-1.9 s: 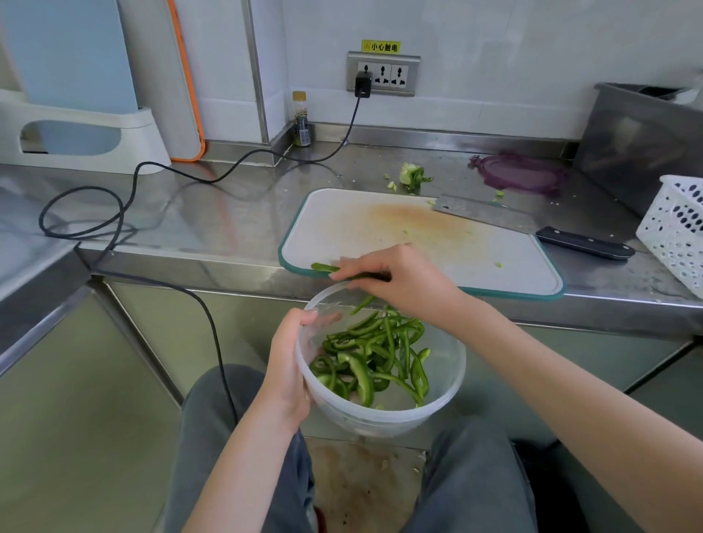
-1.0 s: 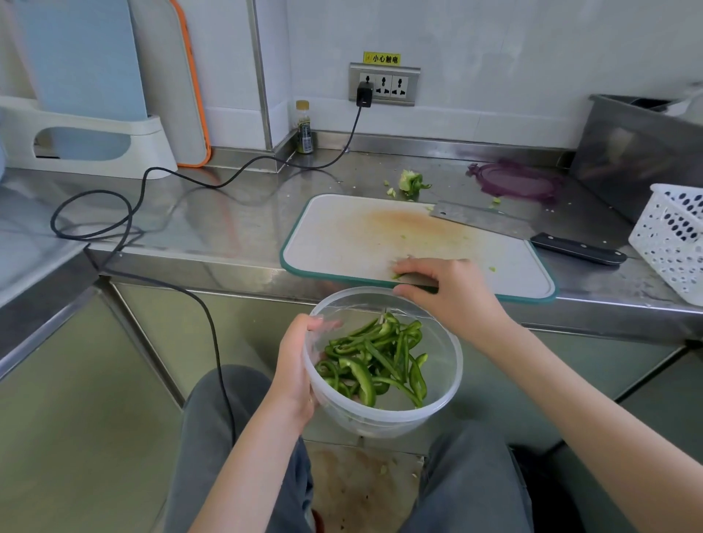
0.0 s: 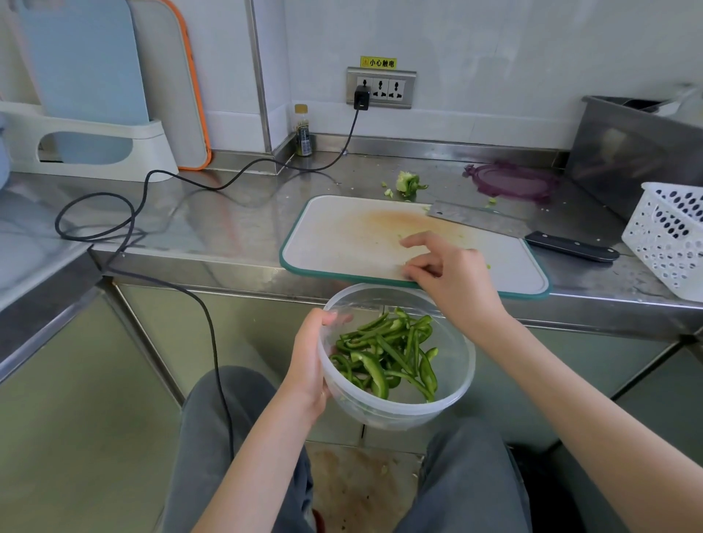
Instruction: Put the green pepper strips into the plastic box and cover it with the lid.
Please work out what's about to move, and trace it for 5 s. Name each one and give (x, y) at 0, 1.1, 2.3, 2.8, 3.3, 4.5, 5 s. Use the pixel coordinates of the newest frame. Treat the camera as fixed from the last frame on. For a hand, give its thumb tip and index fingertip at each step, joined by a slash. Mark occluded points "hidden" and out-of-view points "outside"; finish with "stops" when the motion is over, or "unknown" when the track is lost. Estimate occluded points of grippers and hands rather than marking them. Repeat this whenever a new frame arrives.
clear round plastic box: (397, 355) (384, 362) (421, 181) (413, 201) (414, 198) stops
pile of green pepper strips: (384, 354) (367, 364) (423, 193) (428, 207) (426, 206) stops
left hand: (336, 316)/(360, 316) (327, 330)/(348, 315) (395, 149)/(395, 146) (368, 184)/(379, 185) (369, 187)/(382, 173) (371, 184)/(378, 173) (371, 184)/(384, 174)
right hand: (404, 267)/(402, 242) (384, 330)/(367, 307) (476, 162)/(468, 166) (504, 143)/(498, 149) (483, 184)/(503, 181) (531, 201)/(522, 191) (533, 190)/(536, 195)

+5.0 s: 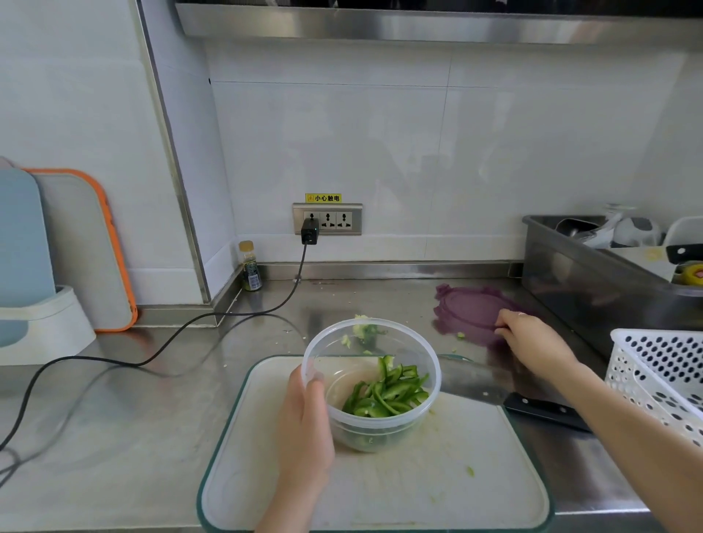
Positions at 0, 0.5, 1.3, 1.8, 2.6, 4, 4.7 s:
clear round plastic box: (371, 382) (373, 387) (375, 419) (377, 420) (373, 418) (372, 415) (363, 411)
purple plastic lid: (479, 309) (437, 259) (375, 370) (377, 376) (377, 373) (373, 371) (364, 369)
pile of green pepper strips: (386, 391) (388, 395) (390, 396) (397, 397) (394, 396) (386, 391) (369, 386)
left hand: (317, 371)/(331, 364) (315, 373)/(331, 369) (314, 382)/(331, 361) (315, 385)/(319, 346) (315, 381)/(294, 344) (311, 344)/(306, 324) (305, 370)/(300, 343)
right hand: (499, 327)/(503, 333) (508, 249)/(503, 256) (436, 336)/(438, 349) (368, 320)/(360, 319) (369, 311)/(368, 321) (448, 375)/(455, 357) (433, 354)/(417, 359)

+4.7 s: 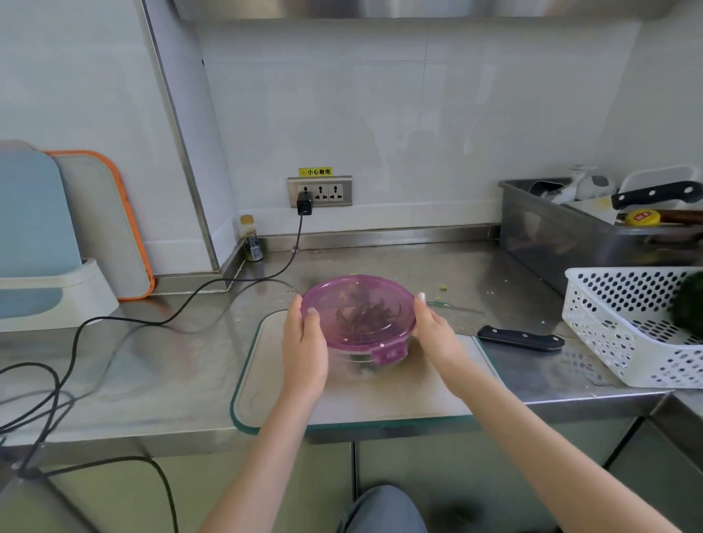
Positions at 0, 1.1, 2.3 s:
clear round plastic box: (359, 341) (376, 350) (412, 261)
purple plastic lid: (359, 311) (375, 319) (413, 238)
pile of green pepper strips: (364, 321) (373, 325) (414, 248)
left hand: (310, 307)/(304, 290) (326, 294)/(323, 289) (382, 236)/(372, 234)
right hand: (415, 290)/(403, 301) (412, 364)/(426, 286) (430, 257)/(446, 230)

